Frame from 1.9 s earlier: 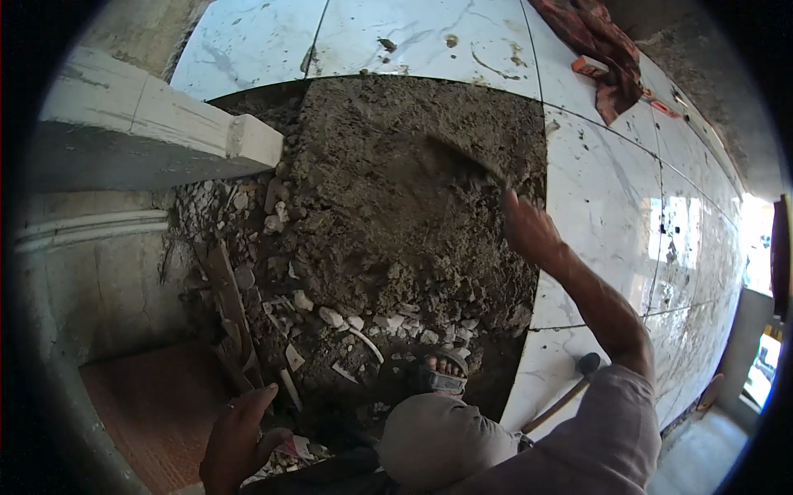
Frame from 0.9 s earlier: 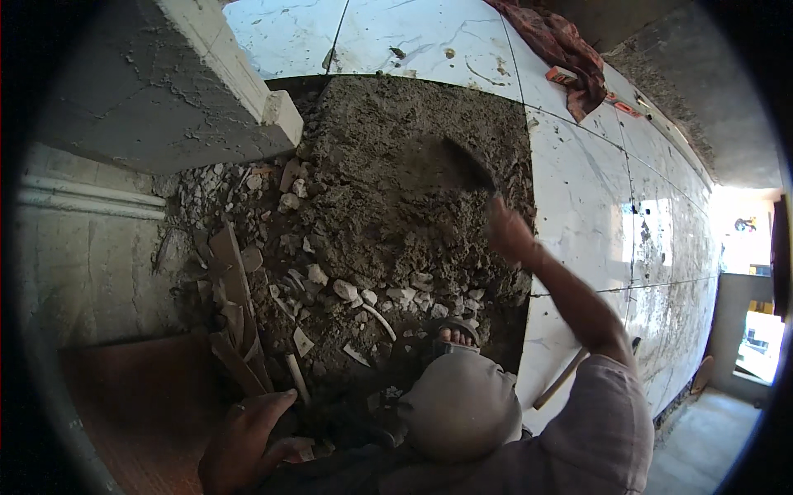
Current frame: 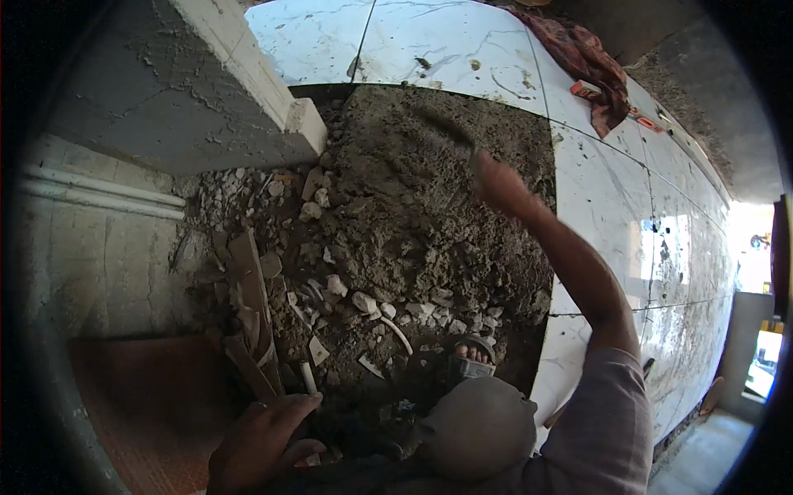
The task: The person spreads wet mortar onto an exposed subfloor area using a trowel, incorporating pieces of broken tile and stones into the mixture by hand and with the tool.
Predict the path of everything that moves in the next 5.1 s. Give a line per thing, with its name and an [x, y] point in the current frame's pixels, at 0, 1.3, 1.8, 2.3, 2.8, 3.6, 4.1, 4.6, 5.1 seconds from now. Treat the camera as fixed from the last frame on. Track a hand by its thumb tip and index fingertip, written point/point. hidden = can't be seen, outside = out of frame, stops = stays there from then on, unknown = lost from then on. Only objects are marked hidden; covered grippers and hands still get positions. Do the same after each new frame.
pointed steel trowel with wooden handle: [455, 134] [449, 222] [434, 257] [406, 247] [402, 273] [331, 274] [396, 275] [391, 275] [514, 299]
left hand: [327, 449]/[317, 400] [327, 458]/[316, 408] [334, 460]/[326, 409] [332, 467]/[325, 416] [340, 471]/[334, 413] [344, 474]/[335, 419] [347, 462]/[339, 409] [343, 462]/[337, 408] [336, 479]/[324, 424]
right hand: [477, 180]/[476, 153] [492, 269]/[485, 245] [447, 327]/[449, 308] [455, 281]/[445, 254] [424, 306]/[410, 325] [352, 307]/[347, 308] [414, 311]/[407, 317] [399, 322]/[407, 302] [516, 332]/[516, 335]

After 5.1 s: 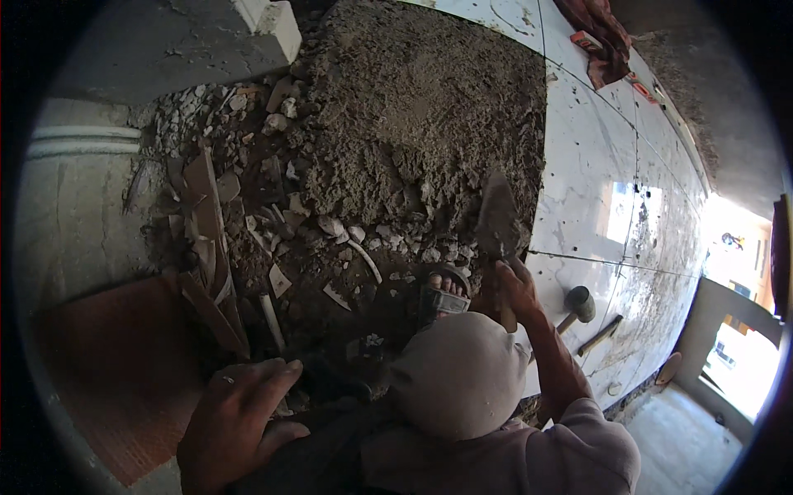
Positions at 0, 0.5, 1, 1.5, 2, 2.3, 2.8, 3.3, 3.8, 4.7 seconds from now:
pointed steel trowel with wooden handle: [498, 230] [423, 210] [429, 203] [413, 205] [472, 144] [432, 155] [403, 177] [402, 188] [411, 194] [482, 179]
left hand: [310, 439]/[291, 369] [321, 444]/[307, 375] [321, 421]/[312, 356] [322, 435]/[312, 367] stops
right hand: [499, 266]/[497, 269] [434, 246]/[426, 256] [453, 264]/[451, 253] [429, 244]/[423, 254] [445, 228]/[454, 205] [438, 224]/[446, 197] [438, 226]/[444, 205] [439, 223]/[440, 196] [435, 229]/[440, 204] [460, 250]/[461, 235]

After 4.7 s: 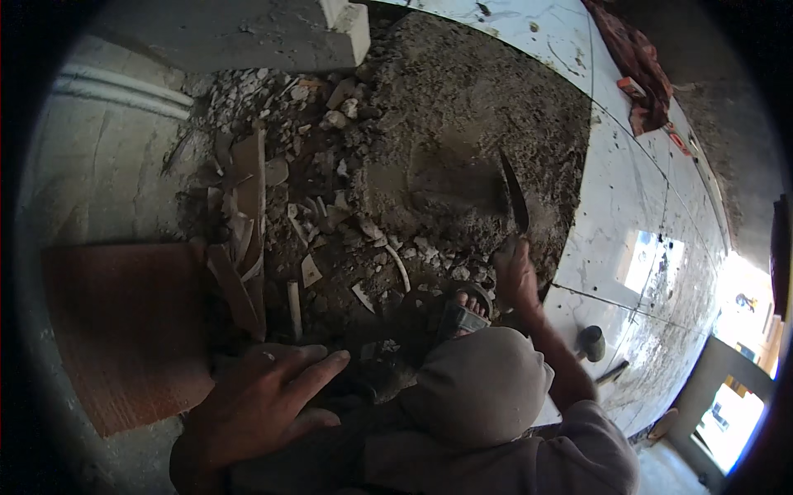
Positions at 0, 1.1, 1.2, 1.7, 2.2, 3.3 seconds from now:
pointed steel trowel with wooden handle: [517, 207] [418, 114] [433, 92] [399, 196] [437, 70] [428, 22]
left hand: [335, 427]/[338, 359] [334, 439]/[337, 370] [331, 438]/[335, 371] [335, 445]/[337, 379] [328, 437]/[329, 376] [339, 414]/[339, 342]
right hand: [486, 271]/[489, 257] [454, 126]/[462, 119] [462, 116]/[469, 111] [444, 202]/[454, 192] [458, 90]/[472, 101] [460, 52]/[461, 42]

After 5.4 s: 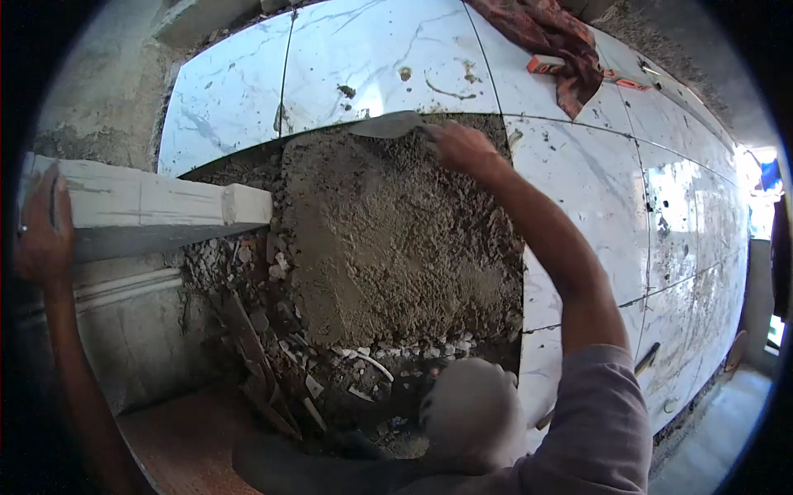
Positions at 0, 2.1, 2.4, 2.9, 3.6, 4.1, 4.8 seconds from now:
pointed steel trowel with wooden handle: [396, 125] [446, 138] [460, 146] [492, 140] [501, 148] [504, 154] [512, 283]
right hand: [439, 146]/[436, 129] [413, 166]/[428, 161] [430, 181]/[449, 177] [469, 159]/[483, 163] [474, 157]/[476, 163] [492, 184]/[504, 181] [497, 320]/[509, 308]

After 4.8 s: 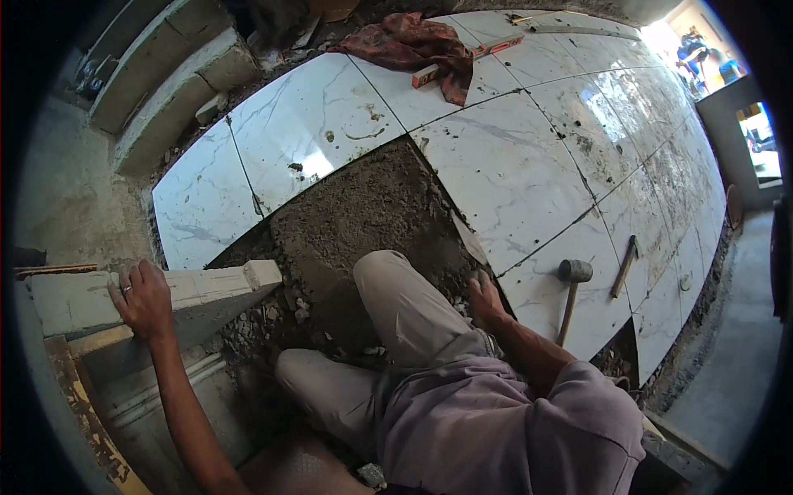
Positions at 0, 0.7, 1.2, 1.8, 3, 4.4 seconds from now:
pointed steel trowel with wooden handle: [472, 245] [499, 248] [426, 155] [500, 291] [464, 219] [484, 288]
right hand: [473, 276]/[480, 265] [518, 271]/[517, 271] [423, 188]/[431, 179] [495, 324]/[505, 312] [469, 255]/[478, 243] [482, 313]/[491, 304]

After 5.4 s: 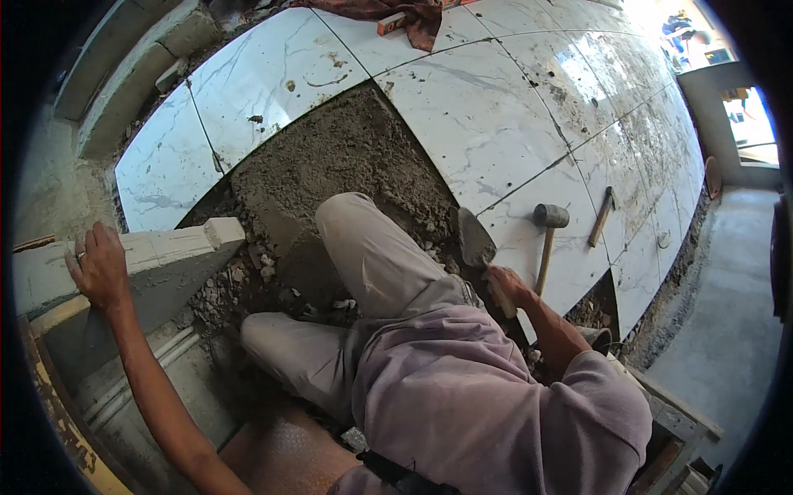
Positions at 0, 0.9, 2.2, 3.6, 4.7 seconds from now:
pointed steel trowel with wooden handle: [478, 246] [454, 204] [385, 113] [345, 130] [320, 149]
right hand: [490, 268]/[484, 280] [454, 237]/[462, 230] [385, 154]/[391, 141] [341, 171]/[348, 154] [321, 190]/[325, 178]

